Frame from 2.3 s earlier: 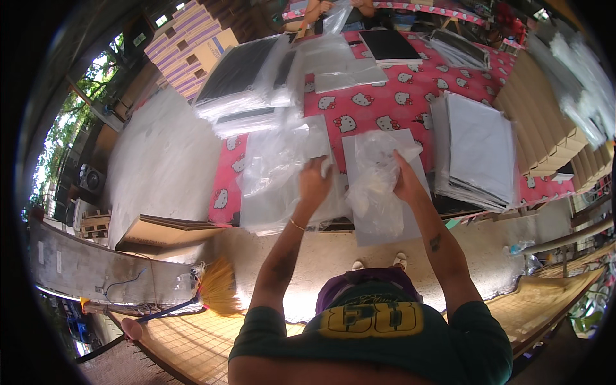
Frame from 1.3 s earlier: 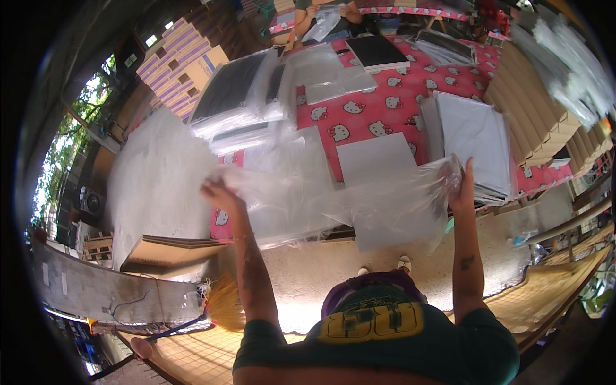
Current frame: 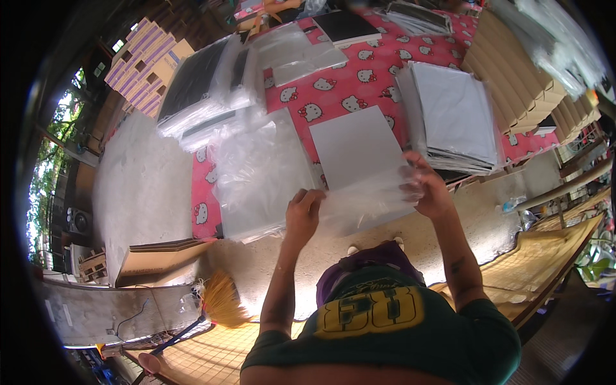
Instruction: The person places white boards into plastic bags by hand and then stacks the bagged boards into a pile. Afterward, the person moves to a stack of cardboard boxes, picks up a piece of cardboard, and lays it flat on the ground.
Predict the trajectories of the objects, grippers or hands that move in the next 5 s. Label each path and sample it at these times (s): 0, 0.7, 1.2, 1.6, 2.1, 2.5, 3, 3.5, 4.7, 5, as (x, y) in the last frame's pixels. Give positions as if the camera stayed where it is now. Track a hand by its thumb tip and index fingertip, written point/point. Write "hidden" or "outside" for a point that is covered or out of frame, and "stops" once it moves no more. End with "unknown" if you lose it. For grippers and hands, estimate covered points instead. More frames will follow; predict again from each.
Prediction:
white board with black back: (360, 164) (360, 164) (360, 164) (360, 164) (360, 164) (354, 105) (336, 100) (447, 109) (454, 112) (454, 112)
clear plastic bag: (366, 200) (404, 217) (415, 230) (395, 246) (385, 212) (358, 112) (332, 100) (446, 111) (454, 112) (454, 112)
left hand: (317, 204)/(323, 200) (383, 242)/(373, 239) (386, 255)/(387, 259) (347, 256)/(348, 252) (339, 227)/(334, 213) (280, 140)/(283, 127) (314, 166)/(314, 165) (421, 143)/(423, 150) (214, 194)/(194, 206) (279, 170)/(269, 164)
right hand: (421, 179)/(406, 156) (456, 168)/(450, 185) (442, 188)/(433, 200) (441, 228)/(433, 224) (435, 202)/(435, 195) (421, 103)/(408, 100) (392, 138)/(388, 138) (498, 140)/(498, 137) (283, 151)/(287, 144) (274, 140)/(281, 130)

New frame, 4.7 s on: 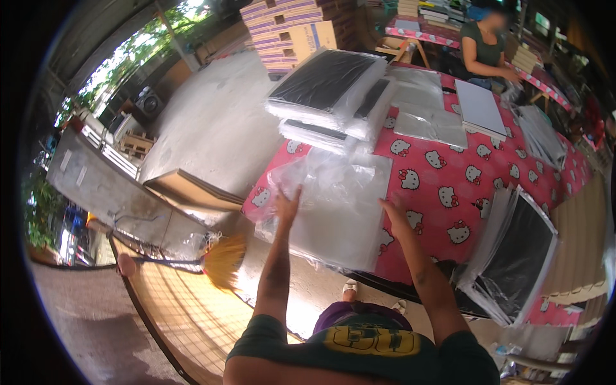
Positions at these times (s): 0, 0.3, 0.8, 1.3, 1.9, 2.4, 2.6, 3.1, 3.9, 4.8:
white board with black back: (520, 255) (520, 255) (520, 255) (520, 255) (520, 255) (520, 255) (520, 255) (520, 255) (520, 255) (515, 267)
clear plastic bag: (520, 255) (520, 255) (520, 255) (520, 255) (520, 255) (520, 255) (520, 255) (520, 255) (520, 255) (515, 267)
pile of clear plastic bags: (332, 207) (356, 202) (345, 219) (379, 235) (446, 260) (476, 308) (510, 350) hidden (584, 324) hidden
left hand: (300, 187)/(277, 180) (365, 208)/(361, 197) (363, 229)/(368, 215) (377, 241)/(386, 232) (420, 248)/(428, 252) (464, 267)/(464, 267) (485, 270)/(484, 270) (483, 228)/(481, 227) (480, 253)/(476, 251) (507, 232)/(497, 232)
right hand: (379, 199)/(387, 193) (379, 179)/(390, 173) (367, 201)/(369, 195) (396, 233)/(394, 224) (474, 275)/(481, 257) (496, 322)/(516, 308) (520, 368)/(529, 364) unknown

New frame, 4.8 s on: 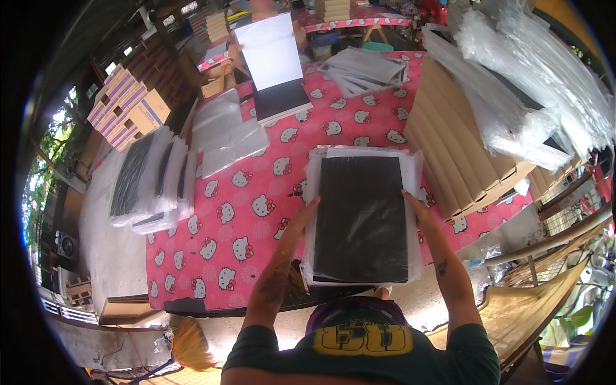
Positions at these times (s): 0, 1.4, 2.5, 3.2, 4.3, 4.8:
white board with black back: (361, 219) (335, 276) (300, 281) (308, 284) (292, 286) (292, 288)
clear plastic bag: (361, 219) (335, 276) (300, 281) (308, 284) (292, 286) (292, 288)
stack of bagged boards: (362, 218) (314, 256) (292, 253) (299, 255) (289, 261) (286, 263)
left hand: (318, 200)/(319, 202) (316, 262)/(315, 221) (179, 188)/(140, 137) (295, 227)/(277, 197) (205, 285)/(208, 281) (222, 284)/(221, 283)
right hand: (406, 192)/(403, 196) (331, 341)/(308, 318) (305, 251)/(306, 206) (301, 256)/(305, 211) (290, 260)/(279, 221) (288, 261)/(270, 230)

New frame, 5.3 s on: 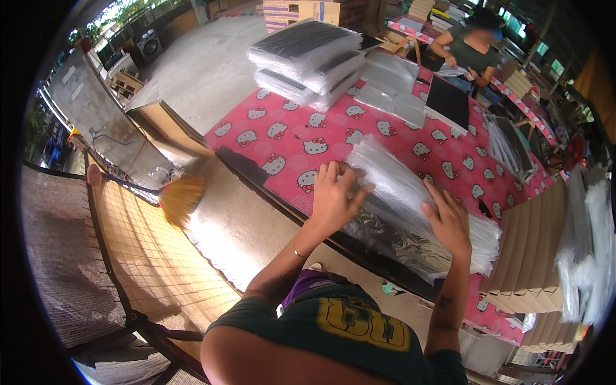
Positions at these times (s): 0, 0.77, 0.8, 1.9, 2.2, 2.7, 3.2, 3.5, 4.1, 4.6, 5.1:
white board with black back: (395, 236) (389, 235) (389, 235) (388, 244) (390, 239) (392, 247) (402, 246) (399, 242) (401, 227) (407, 227) (407, 228)
clear plastic bag: (395, 236) (389, 235) (389, 235) (388, 244) (390, 239) (392, 247) (402, 246) (399, 242) (401, 227) (407, 227) (407, 228)
stack of bagged boards: (414, 212) (411, 208) (411, 208) (410, 220) (413, 217) (409, 217) (419, 219) (416, 214) (426, 199) (418, 194) (424, 195)
left hand: (357, 183)/(357, 177) (330, 166)/(326, 158) (339, 175)/(336, 164) (411, 142)/(393, 96) (426, 168)/(422, 137) (408, 227)/(424, 178) (406, 225)/(419, 189) (399, 217)/(410, 182) (367, 211)/(368, 184) (367, 213)/(370, 200) (371, 210)/(372, 195)
right hand: (426, 205)/(431, 182) (425, 205)/(431, 181) (425, 205)/(431, 181) (410, 224)/(431, 183) (415, 219)/(435, 179) (425, 231)/(445, 184) (466, 261)/(482, 252) (471, 257)/(485, 250) (387, 179)/(414, 118) (442, 157)/(466, 114) (384, 182)/(415, 115)

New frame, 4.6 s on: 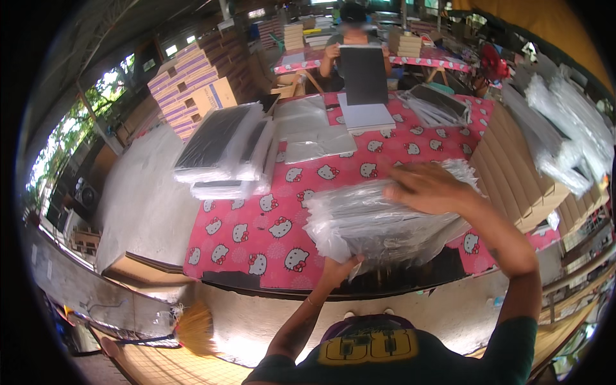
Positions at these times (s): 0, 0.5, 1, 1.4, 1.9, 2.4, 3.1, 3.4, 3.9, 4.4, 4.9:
white board with black back: (399, 250) (400, 252) (404, 253) (368, 274) (366, 275) (357, 277) (358, 269) (351, 252) (221, 188) (209, 121) (216, 131)
clear plastic bag: (399, 250) (400, 252) (404, 253) (368, 274) (366, 275) (357, 277) (358, 269) (351, 252) (221, 188) (209, 121) (216, 131)
stack of bagged boards: (390, 219) (396, 216) (396, 219) (361, 245) (360, 246) (356, 251) (362, 240) (350, 236) (231, 189) (214, 128) (221, 137)
left hand: (360, 257)/(355, 244) (361, 253)/(354, 240) (355, 252)/(339, 226) (365, 256)/(358, 222) (369, 261)/(364, 213) (332, 255)/(317, 211) (301, 247)/(291, 234) (290, 220)/(284, 219) (169, 156)/(173, 167) (179, 105)/(176, 104) (184, 112)/(188, 110)
right hand: (390, 187)/(388, 134) (357, 238)/(348, 168) (393, 228)/(403, 171) (416, 258)/(430, 227) (386, 266)/(386, 219) (386, 263)/(387, 221) (417, 262)/(424, 242) (409, 231)/(414, 218) (294, 156)/(308, 163) (237, 97)/(247, 113) (247, 108)/(257, 121)

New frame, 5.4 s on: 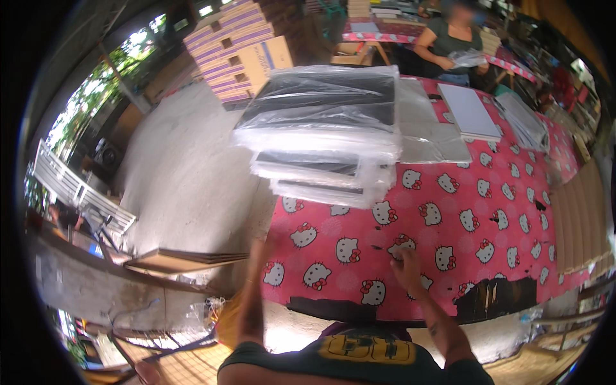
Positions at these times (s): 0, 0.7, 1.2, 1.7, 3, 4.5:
left hand: (273, 230)/(268, 223) (296, 263)/(279, 252) (218, 310)/(215, 306) (220, 275)/(221, 272) (216, 162)/(218, 166) (198, 124)/(198, 126)
right hand: (395, 258)/(400, 250) (340, 243)/(345, 231) (280, 145)/(299, 132) (234, 153)/(242, 142) (258, 147)/(259, 150) (239, 102)/(240, 103)

